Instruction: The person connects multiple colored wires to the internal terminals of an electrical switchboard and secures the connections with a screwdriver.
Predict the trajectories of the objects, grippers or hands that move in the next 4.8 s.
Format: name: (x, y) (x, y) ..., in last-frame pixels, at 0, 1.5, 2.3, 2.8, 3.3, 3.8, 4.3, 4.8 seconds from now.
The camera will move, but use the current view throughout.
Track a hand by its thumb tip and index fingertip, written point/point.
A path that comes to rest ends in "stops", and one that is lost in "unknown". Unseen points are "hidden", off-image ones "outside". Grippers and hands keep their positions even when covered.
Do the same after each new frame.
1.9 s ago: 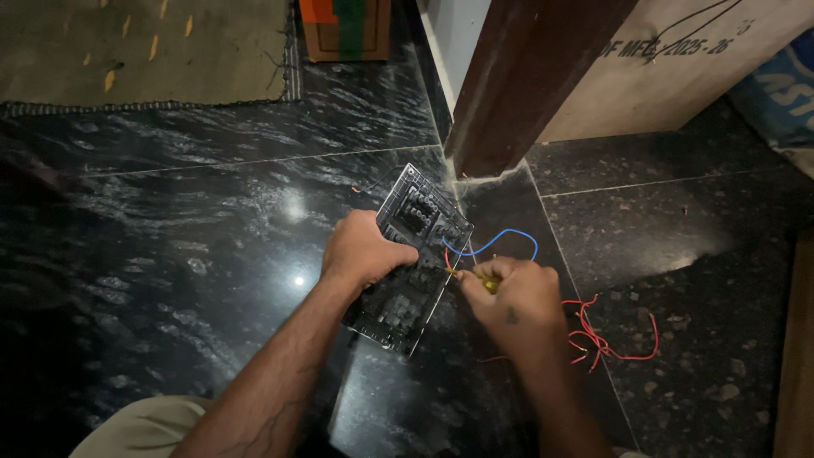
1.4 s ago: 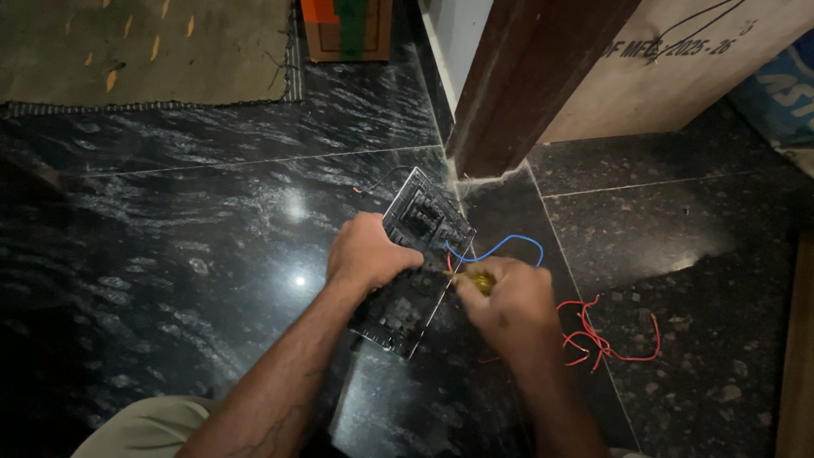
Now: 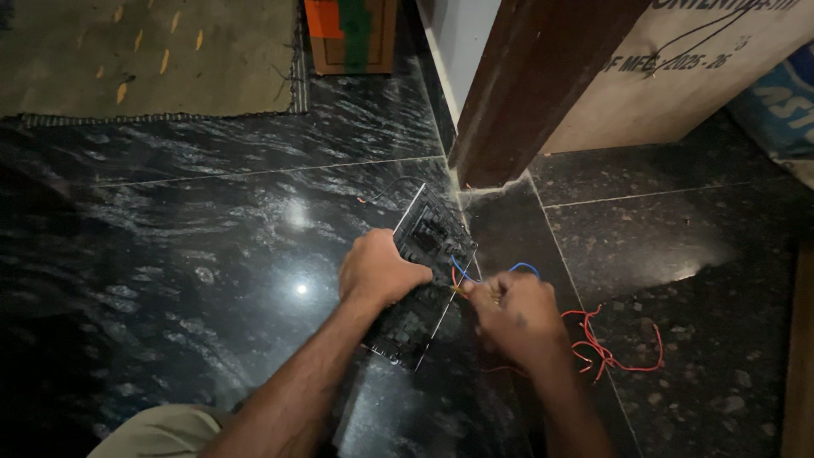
black electrical switchboard: (417, 279) (417, 282) (429, 281) (451, 309) (425, 273) (439, 263) (450, 269) (445, 276)
yellow screwdriver: (478, 291) (478, 294) (551, 264) (571, 260) (567, 276) (544, 273) (512, 269) (495, 271)
blue wire: (515, 267) (518, 264) (513, 181) (556, 216) (445, 176) (489, 152) (510, 163) (506, 174)
short red wire: (454, 276) (455, 280) (488, 286) (517, 367) (497, 275) (494, 276) (482, 274) (473, 281)
left hand: (425, 275)/(399, 257) (424, 276)/(399, 261) (426, 271)/(426, 255) (436, 309)/(440, 285) (424, 263)/(424, 250) (432, 266)/(433, 245) (439, 273)/(441, 250) (438, 276)/(438, 257)
right hand: (465, 288)/(477, 284) (473, 294)/(474, 294) (509, 277)/(519, 244) (533, 251)/(530, 261) (521, 296)/(523, 279) (519, 259)/(515, 245) (503, 274)/(491, 262) (494, 281)/(478, 271)

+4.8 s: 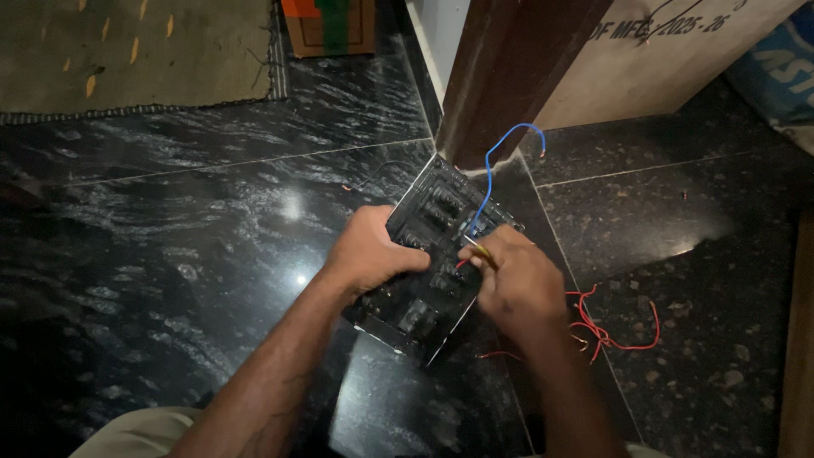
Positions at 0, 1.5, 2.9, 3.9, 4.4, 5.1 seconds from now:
black electrical switchboard: (432, 261) (408, 261) (410, 278) (411, 277) (415, 278) (417, 281)
yellow screwdriver: (483, 253) (471, 275) (459, 279) hidden hidden hidden
blue wire: (491, 151) (456, 161) (458, 188) (463, 186) (467, 186) (470, 190)
short red wire: (462, 265) (452, 253) (449, 267) (443, 267) (454, 268) hidden
left hand: (425, 261)/(424, 241) (409, 255)/(393, 243) (412, 268)/(392, 245) (414, 267)/(399, 243) stops
right hand: (483, 263)/(466, 254) (455, 278)/(468, 268) (445, 283)/(468, 286) (452, 282)/(456, 277) (454, 281)/(477, 285) (450, 301)/(458, 296)

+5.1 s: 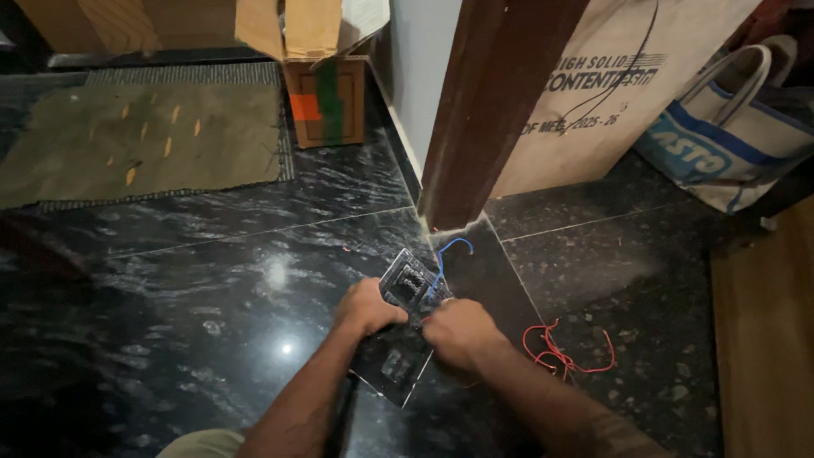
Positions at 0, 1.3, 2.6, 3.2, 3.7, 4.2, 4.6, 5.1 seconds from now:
black electrical switchboard: (403, 329) (402, 332) (399, 335) (416, 355) stops
yellow screwdriver: hidden hidden (470, 315) (453, 344) (455, 340) (452, 341) (457, 346) (496, 370)
blue wire: (440, 253) (440, 257) (464, 286) (494, 321) (499, 326) stops
short red wire: hidden hidden (432, 344) hidden hidden (437, 357) (445, 360) (447, 372)
left hand: (404, 318)/(390, 296) (403, 320)/(392, 298) (401, 327)/(406, 270) (430, 343)/(435, 328) (434, 367)/(437, 345) (429, 366)/(429, 344) (432, 378)/(428, 344) (428, 379)/(426, 346)
right hand: (431, 343)/(437, 339) (430, 323)/(439, 312) (463, 341)/(468, 327) (442, 348)/(452, 357) (444, 345)/(455, 357) (439, 353)/(439, 355) (446, 368)/(451, 354) (505, 409)/(506, 386)

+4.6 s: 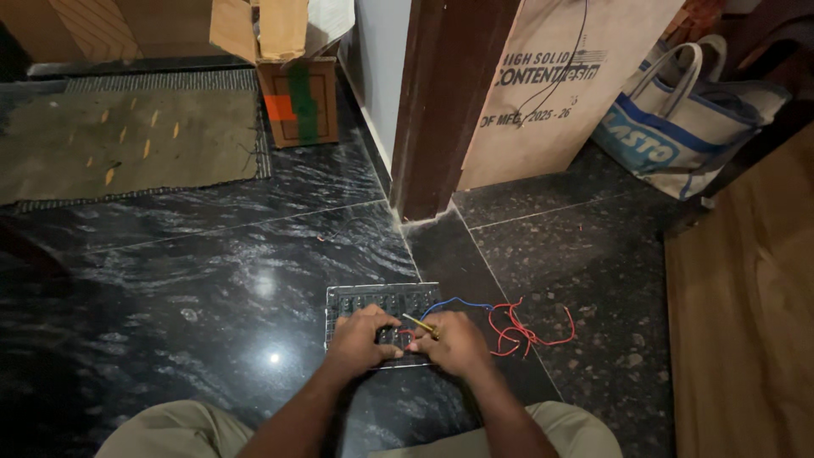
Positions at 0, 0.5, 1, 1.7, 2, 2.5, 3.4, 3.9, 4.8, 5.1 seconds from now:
yellow screwdriver: (425, 327) (464, 351) (456, 375) (458, 303) (465, 293) (501, 310) (507, 306) (532, 322) (443, 314) (426, 332)
red wire piece: (467, 368) (455, 378) (454, 392) (408, 325) (402, 295) (456, 329) (452, 315) (431, 313) (387, 308) (393, 325)
left hand: (401, 357)/(398, 326) (398, 359)/(397, 328) (382, 353)/(393, 329) (392, 295)/(395, 306) (371, 286)/(374, 290) (433, 370)/(421, 388) (420, 342)/(417, 357) (420, 384)/(413, 391) (388, 324)/(389, 330) (393, 335)/(395, 341)
right hand: (414, 347)/(419, 334) (472, 386)/(473, 365) (469, 390)/(465, 384) (431, 308)/(431, 299) (444, 295)/(437, 297) (488, 285)/(483, 289) (498, 282)/(492, 279) (531, 283)/(536, 286) (416, 314)/(412, 302) (403, 338)/(398, 312)

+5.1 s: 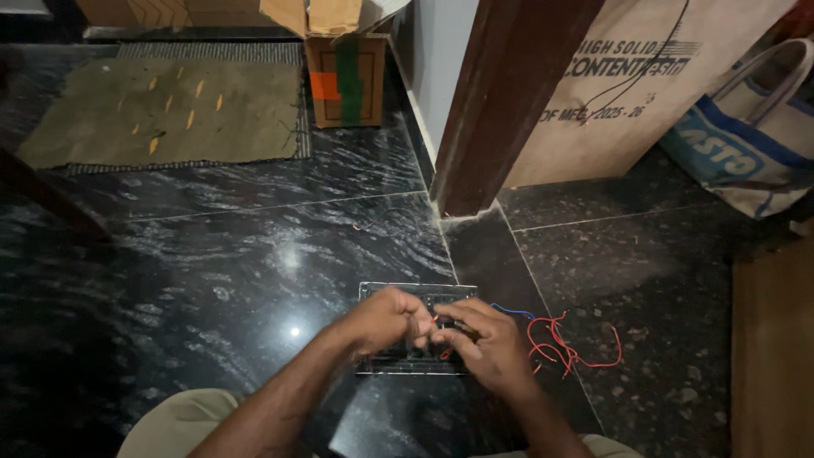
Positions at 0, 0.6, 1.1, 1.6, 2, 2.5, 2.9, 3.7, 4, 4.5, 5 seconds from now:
yellow screwdriver: (466, 328) hidden hidden (446, 331) (451, 354) (430, 339) (441, 331) (461, 317) (438, 337) (440, 337) (438, 344)
red wire piece: (435, 319) (426, 318) (426, 305) (422, 307) (424, 308) (417, 311) (420, 310) (420, 310) (421, 312) (421, 312) (418, 320)
left hand: (429, 326)/(430, 333) (425, 315)/(422, 314) (420, 302)/(421, 303) (417, 302)/(417, 300) (422, 305)/(420, 306) (413, 304)/(411, 304) (414, 305)/(413, 303) (415, 308)/(413, 306) (409, 310)/(414, 309) (410, 313)/(413, 317) (415, 314)/(415, 320)
right hand: (440, 332)/(438, 303) (443, 323)/(442, 318) (436, 317)/(435, 310) (423, 323)/(434, 291) (430, 324)/(431, 310) (422, 323)/(421, 311) (426, 321)/(438, 298) (445, 308)/(446, 299) (441, 335)/(426, 308) (432, 329)/(429, 306) (439, 336)/(426, 308)

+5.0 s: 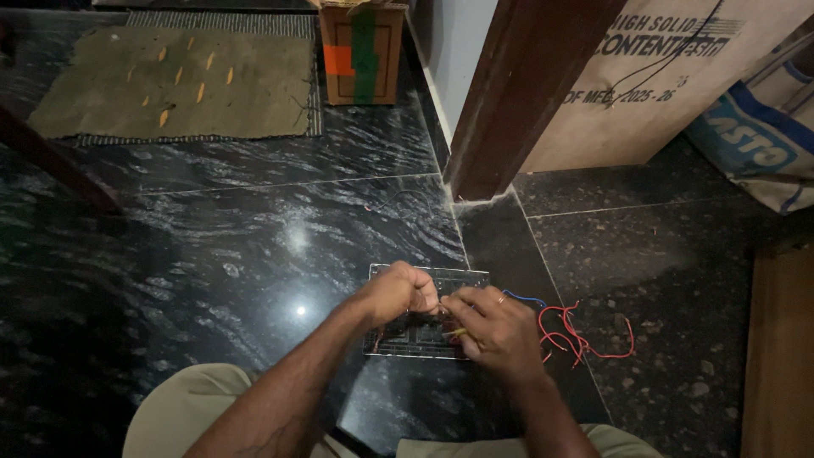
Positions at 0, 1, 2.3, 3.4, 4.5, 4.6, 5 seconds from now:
yellow screwdriver: (458, 332) (480, 307) (508, 300) (471, 310) hidden hidden hidden
red wire piece: (438, 307) (445, 292) (471, 287) (394, 277) (398, 276) stops
left hand: (433, 301)/(433, 307) (431, 290)/(431, 287) (456, 281)/(434, 266) (412, 307)/(406, 305) stops
right hand: (459, 325)/(447, 296) (452, 297)/(450, 292) (485, 281)/(484, 284) (459, 313)/(464, 300) (423, 313)/(438, 305) (430, 307)/(435, 292) (433, 315)/(435, 304)

